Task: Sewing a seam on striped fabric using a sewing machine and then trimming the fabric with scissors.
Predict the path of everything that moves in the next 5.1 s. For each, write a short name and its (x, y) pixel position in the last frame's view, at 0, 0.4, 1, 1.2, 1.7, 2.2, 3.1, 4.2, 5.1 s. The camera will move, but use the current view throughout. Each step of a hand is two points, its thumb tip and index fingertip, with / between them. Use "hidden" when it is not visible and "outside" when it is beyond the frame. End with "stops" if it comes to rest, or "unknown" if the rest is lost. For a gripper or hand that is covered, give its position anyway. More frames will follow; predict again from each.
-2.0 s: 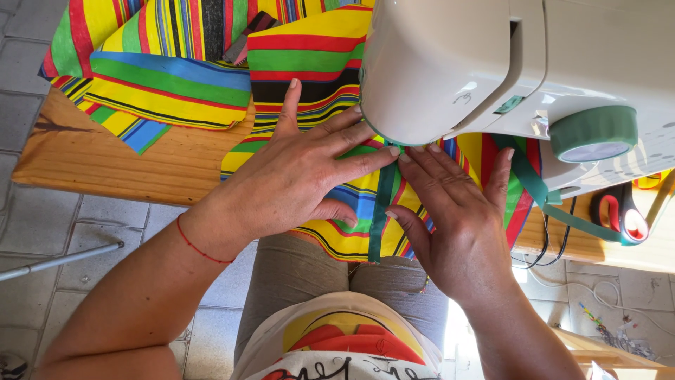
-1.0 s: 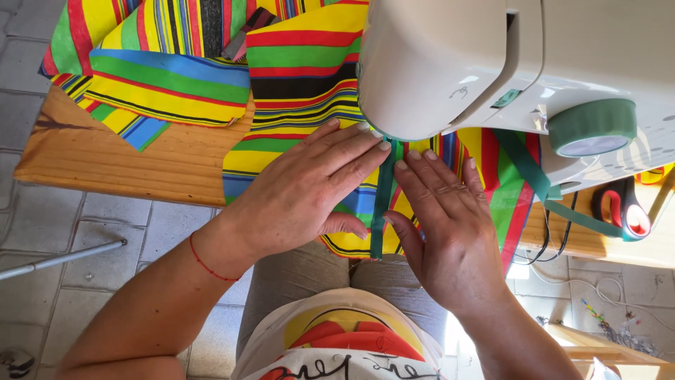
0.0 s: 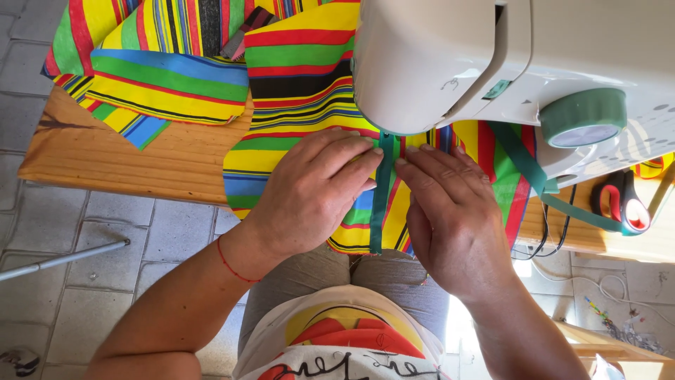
left hand: (374, 172)/(380, 154) (377, 175)/(385, 152) (387, 183)/(393, 159) (391, 181)/(390, 163) (386, 197)/(379, 157) (355, 225)/(385, 150) (348, 226)/(386, 146) (353, 231)/(388, 152) (347, 229)/(386, 152)
right hand: (419, 189)/(398, 168) (421, 193)/(395, 166) (425, 191)/(397, 169) (433, 186)/(412, 165) (428, 186)/(393, 155) (422, 196)/(396, 157) (421, 194)/(400, 155) (415, 205)/(391, 168) (409, 212)/(390, 165)

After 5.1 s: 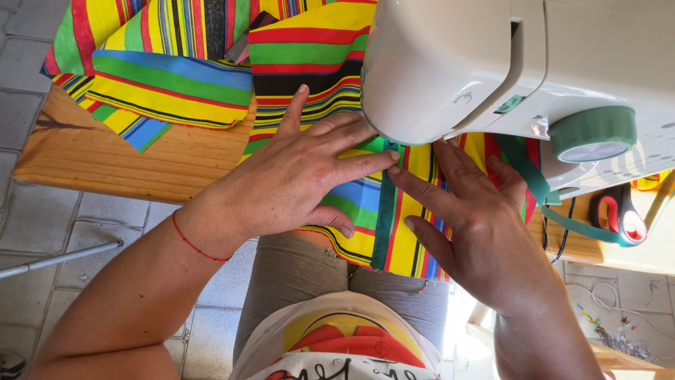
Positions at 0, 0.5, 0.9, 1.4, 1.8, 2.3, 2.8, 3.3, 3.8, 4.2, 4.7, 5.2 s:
striped fabric with green seam tape: (361, 146) (361, 145) (360, 140) (358, 136) (358, 134) (358, 129) (356, 121) (353, 114) (353, 115) (354, 113) (354, 108) (354, 103)
left hand: (349, 237)/(390, 162) (348, 235)/(391, 158) (346, 230)/(393, 154) (356, 249)/(387, 161) (350, 246)/(389, 161) (352, 243)/(391, 158) (347, 235)/(388, 155) (347, 232)/(389, 153) (359, 252)/(384, 163) (357, 253)/(385, 166) (362, 247)/(387, 162) (360, 242)/(386, 157)
right hand: (412, 221)/(394, 174) (409, 217)/(395, 169) (408, 212)/(394, 167) (392, 225)/(394, 169) (394, 224)/(395, 171) (396, 219)/(397, 166) (394, 215)/(396, 162) (394, 211)/(397, 161) (389, 230)/(393, 174) (390, 227)/(393, 175) (389, 224)/(396, 171) (390, 218)/(396, 165)

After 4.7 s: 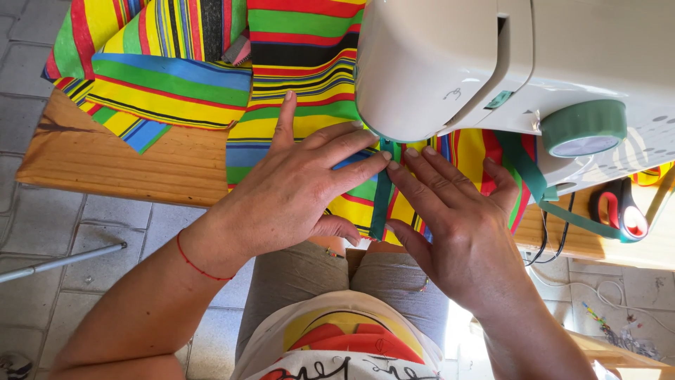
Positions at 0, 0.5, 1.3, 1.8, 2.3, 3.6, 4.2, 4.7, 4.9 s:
striped fabric with green seam tape: (349, 107) (349, 102) (350, 98) (348, 98) (349, 95) (349, 92) (349, 87) stops
left hand: (360, 246)/(383, 160) (358, 240)/(382, 155) (357, 243)/(384, 150) (351, 247)/(384, 158) (355, 242)/(385, 155) (355, 188)/(381, 164) (374, 216)/(383, 161) (356, 221)/(388, 160) (356, 219)/(389, 159)

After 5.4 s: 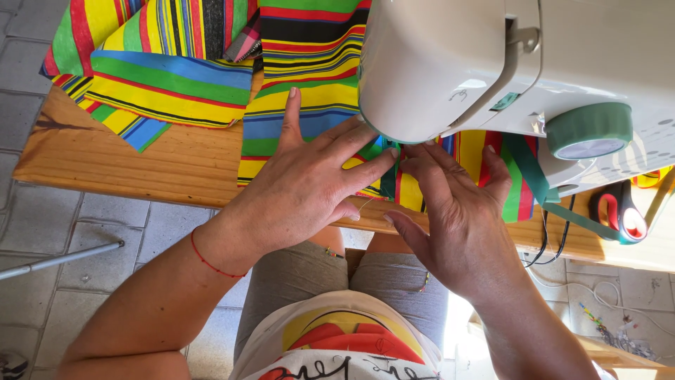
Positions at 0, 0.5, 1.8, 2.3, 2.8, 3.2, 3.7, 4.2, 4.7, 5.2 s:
striped fabric with green seam tape: (350, 79) (350, 77) (350, 77) (350, 77) (350, 74) (350, 70) (349, 65) stops
left hand: (354, 214)/(389, 155) (355, 217)/(389, 150) (373, 173)/(387, 164) (349, 187)/(387, 160) (333, 201)/(385, 156) (333, 200)/(384, 157) (331, 194)/(382, 154) (357, 183)/(385, 160) (347, 196)/(381, 163) (342, 204)/(384, 159)
right hand: (389, 210)/(404, 167) (389, 203)/(402, 164) (397, 187)/(384, 181) (398, 185)/(386, 180) (395, 182)/(387, 176) (394, 180)/(387, 173) (393, 176)/(387, 167) (398, 184)/(390, 182) (389, 190)/(388, 182) (386, 192)/(388, 173)

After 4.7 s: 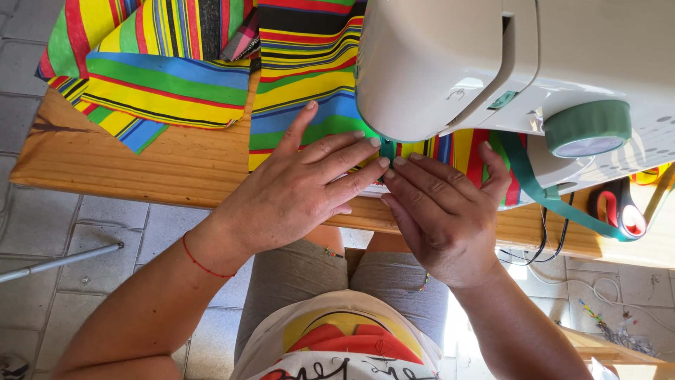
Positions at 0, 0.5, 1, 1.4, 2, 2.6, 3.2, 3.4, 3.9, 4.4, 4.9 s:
striped fabric with green seam tape: (346, 65) (347, 62) (347, 59) (347, 57) (347, 55) (346, 52) (346, 50) (346, 49) (345, 48) stops
left hand: (346, 196)/(379, 163) (341, 204)/(382, 158) (340, 208)/(381, 155) (338, 204)/(380, 152) (335, 197)/(379, 153) (335, 194)/(384, 150) (337, 193)/(390, 148) (336, 198)/(379, 152) (338, 204)/(373, 141) (340, 213)/(387, 126) (342, 216)/(390, 119)
right hand: (387, 190)/(387, 181) (384, 191)/(386, 173) (385, 188)/(388, 168) (386, 186)/(388, 164) (385, 192)/(392, 163) (387, 193)/(397, 161) (388, 191)/(401, 155) (388, 192)/(402, 156) (394, 189)/(407, 153) (417, 171)/(409, 147) (420, 164)/(409, 148)

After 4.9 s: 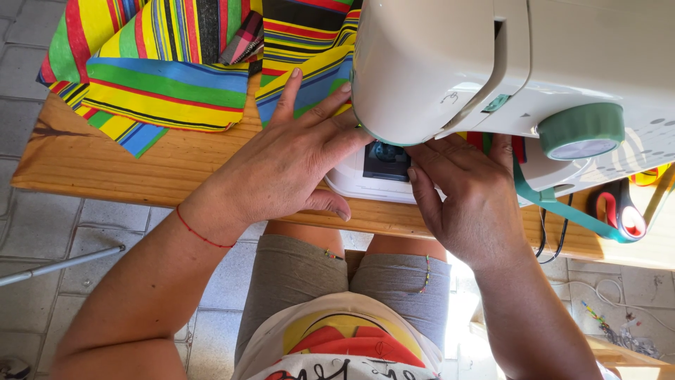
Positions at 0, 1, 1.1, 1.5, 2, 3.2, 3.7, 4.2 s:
striped fabric with green seam tape: (343, 46) (328, 32) (325, 32) (317, 27) (318, 31) (269, 83) (230, 106) (283, 126)
left hand: (341, 218)/(388, 121) (370, 77)/(359, 91) (372, 69)/(361, 82) (372, 69)/(360, 78) (354, 78)/(343, 83) (236, 104)/(224, 124) (198, 126)/(191, 127) (292, 144)/(303, 126)
right hand: (418, 166)/(407, 150) (429, 154)/(432, 171) (441, 148)/(452, 168) (455, 126)/(443, 123) (456, 127)/(444, 115) (424, 169)/(423, 152) (611, 225)/(604, 216) (593, 206)/(604, 216)

